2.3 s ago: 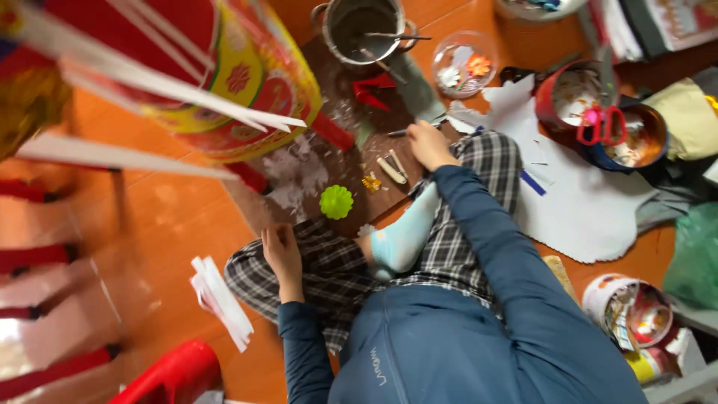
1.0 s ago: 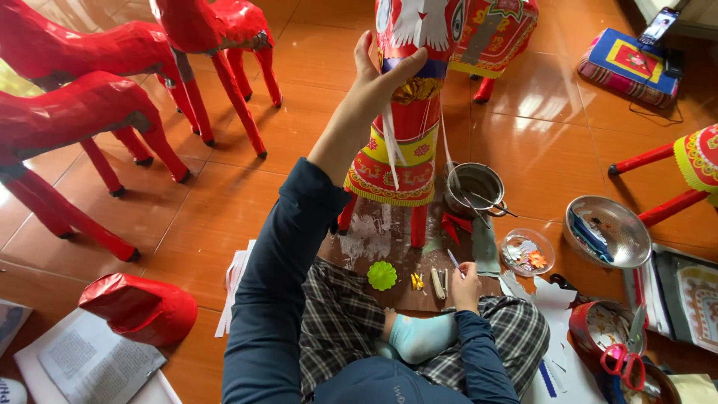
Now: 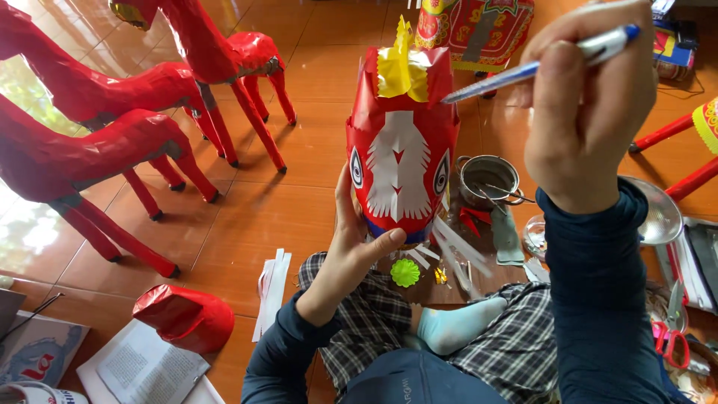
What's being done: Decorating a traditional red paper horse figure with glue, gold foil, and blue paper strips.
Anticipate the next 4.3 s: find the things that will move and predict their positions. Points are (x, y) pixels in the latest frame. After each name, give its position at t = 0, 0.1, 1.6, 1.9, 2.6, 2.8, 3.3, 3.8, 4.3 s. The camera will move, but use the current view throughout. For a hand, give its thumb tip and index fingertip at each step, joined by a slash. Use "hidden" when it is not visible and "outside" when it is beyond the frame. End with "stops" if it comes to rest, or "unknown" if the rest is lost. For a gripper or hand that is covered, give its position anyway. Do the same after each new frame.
decorated red paper horse: (401, 168) (401, 170) (406, 186) (418, 123) (407, 104) (407, 104) (405, 96) stops
blue ballpoint pen: (541, 65) (533, 62) hidden hidden (504, 178) (473, 173) (399, 159) (404, 157) (422, 146)
left hand: (402, 236)/(357, 161) (401, 237)/(352, 164) (410, 236)/(364, 159) (416, 157)/(376, 94) (372, 107)/(355, 89) (394, 140)/(397, 136) (391, 112)/(389, 111) (393, 103)/(395, 110) (391, 102)/(389, 107)
right hand: (560, 42)/(554, 43) (546, 37)/(537, 44) unknown

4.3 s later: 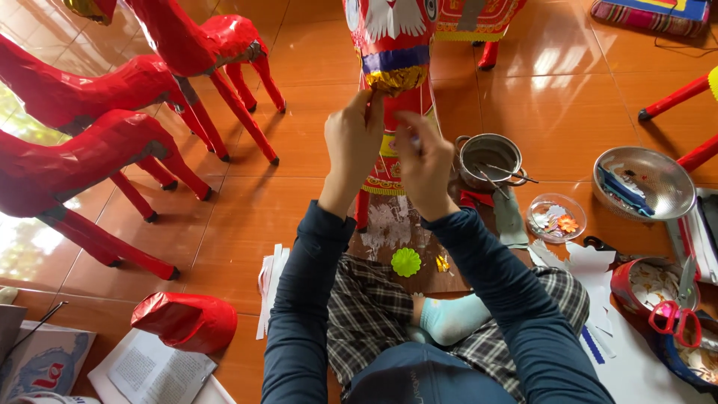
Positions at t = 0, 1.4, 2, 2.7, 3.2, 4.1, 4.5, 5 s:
decorated red paper horse: (396, 90) (384, 91) (392, 99) (388, 102) (388, 98) (389, 100) (389, 99) (389, 93)
blue ballpoint pen: (416, 143) (498, 132) (490, 143) (423, 145) (415, 164) (417, 129) (412, 164) (412, 165)
left hand: (379, 95)/(377, 100) (386, 97)/(385, 97) (381, 105)/(379, 107) (387, 121)/(384, 93) (384, 135)/(382, 87) (390, 129)/(385, 94) (390, 128)/(385, 92) (383, 117)/(387, 86)
right hand: (405, 123)/(397, 113) (423, 99)/(416, 90) (422, 118)/(409, 101) (403, 138)/(401, 100) (406, 93)/(395, 109) (395, 102)/(391, 118) (398, 95)/(400, 115) (401, 99)/(388, 112)

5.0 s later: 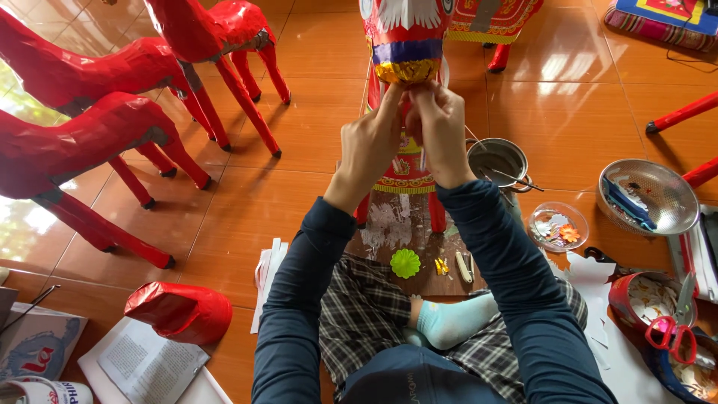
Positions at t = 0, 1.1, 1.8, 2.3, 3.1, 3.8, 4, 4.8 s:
decorated red paper horse: (406, 81) (416, 92) (410, 92) (414, 110) (414, 110) (406, 111) (404, 113) (398, 109)
blue ballpoint pen: (423, 155) (485, 124) (422, 141) (509, 257) (508, 256) (501, 258) stops
left hand: (396, 106)/(403, 75) (387, 96)/(395, 93) (387, 100)/(398, 89) (385, 211)/(389, 201) (405, 263)/(405, 258) (380, 120)/(381, 116) (382, 116)/(378, 115) (378, 113)/(376, 109)
right hand: (417, 88)/(403, 101) (414, 107)/(412, 92) (409, 123)/(417, 87) (525, 229)/(509, 237) (517, 261)/(517, 254) (512, 263)/(510, 257) stops

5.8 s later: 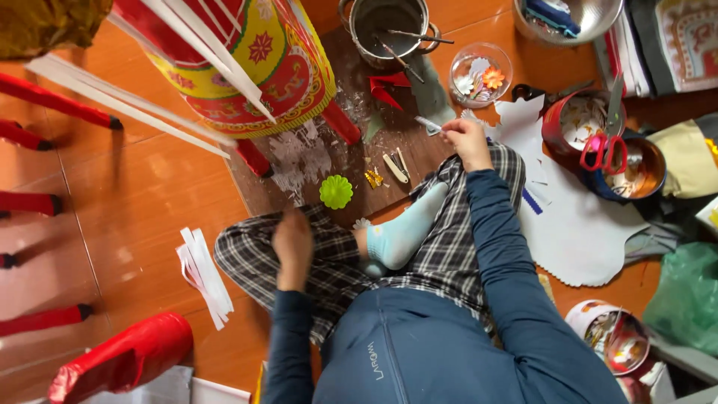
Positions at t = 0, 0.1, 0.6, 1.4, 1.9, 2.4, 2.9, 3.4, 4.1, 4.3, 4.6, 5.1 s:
blue ballpoint pen: (434, 126) (432, 138) (427, 138) (432, 144) (436, 150) stops
pointed folded red paper piece: (386, 97) (386, 97) (386, 97) (383, 91) (380, 125) (368, 220) (345, 201) (347, 181) (346, 177) (355, 177) (365, 207) (363, 221)
left hand: (301, 215)/(296, 210) (331, 226)/(332, 224) (377, 211)/(375, 214) (379, 213)/(377, 214) (373, 204)/(372, 198) (373, 207)/(377, 200) (343, 199)/(344, 198) (344, 189)/(348, 187) (345, 192)/(350, 187) (350, 190)/(354, 185) (366, 199)/(371, 201) (368, 210)/(374, 211)
right hand: (448, 137)/(440, 128) (443, 141)/(438, 131) (438, 134)/(431, 133) (399, 119)/(393, 107) (394, 134)/(396, 132) (374, 205)/(371, 203) (385, 187)/(383, 184) (361, 67)/(363, 49) (370, 61)/(376, 51) (368, 115)/(365, 103) (378, 204)/(367, 200) (372, 216)/(374, 213)

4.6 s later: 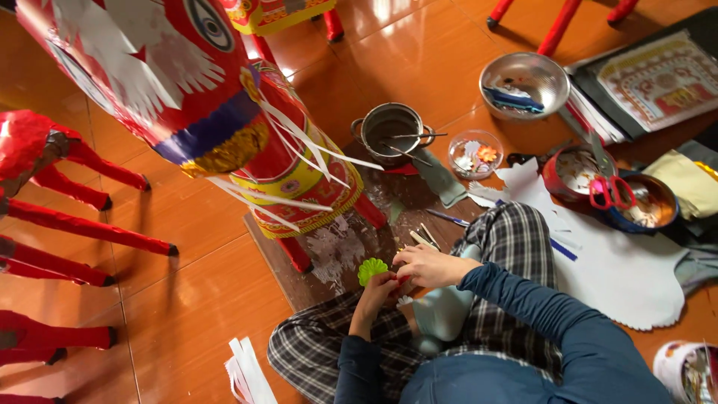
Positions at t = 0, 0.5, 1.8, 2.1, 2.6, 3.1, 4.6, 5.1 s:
pointed folded red paper piece: (402, 283) (401, 293) (394, 286) (388, 277) (379, 285) (396, 296) (395, 284) (388, 277)
left hand: (397, 280)/(402, 282) (402, 290)/(408, 290) (391, 296)/(396, 295) (383, 286)/(391, 287) (374, 294)/(376, 294) (389, 305)/(389, 297) (388, 290)/(384, 286) (381, 285)/(380, 285)
right hand: (411, 281)/(400, 279) (409, 293)/(410, 289) (444, 254)/(448, 258) (534, 247)/(538, 246) (524, 218)/(526, 219) (517, 214)/(523, 205) (562, 235)/(564, 240) (595, 285)/(596, 276)

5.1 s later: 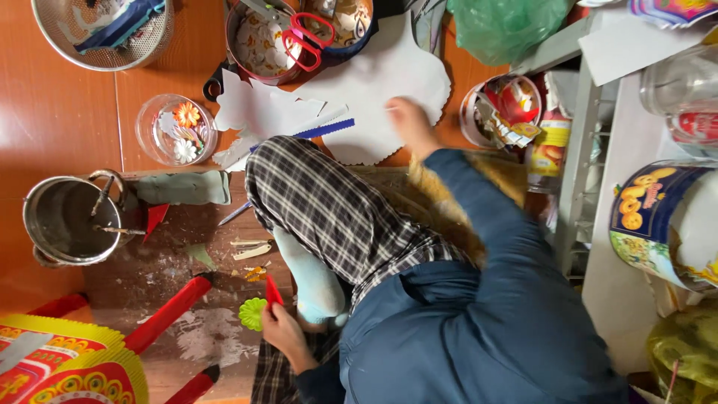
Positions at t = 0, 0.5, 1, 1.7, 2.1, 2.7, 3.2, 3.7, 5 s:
pointed folded red paper piece: (273, 294) (265, 301) (266, 304) (260, 329) (255, 352) stops
gold foil sheet with white back: (498, 121) (496, 124) (504, 132) (313, 285) (289, 330) (286, 347) (294, 356) (284, 367) (310, 350)
left hand: (275, 306)/(276, 302) (260, 309)/(264, 305) (263, 313)/(264, 306) (292, 310)/(274, 291) (304, 307)/(287, 299) (294, 330)/(288, 328) (299, 351)/(291, 344) (297, 359)/(293, 351) (317, 321)/(321, 318)
right hand: (393, 114)/(386, 106) (484, 128)/(488, 128) (522, 113)/(520, 111) (308, 239)/(294, 240) (283, 279)/(263, 262) (301, 281)/(294, 279) (307, 282)/(299, 285) (301, 294)/(282, 303) (302, 309)/(304, 305)

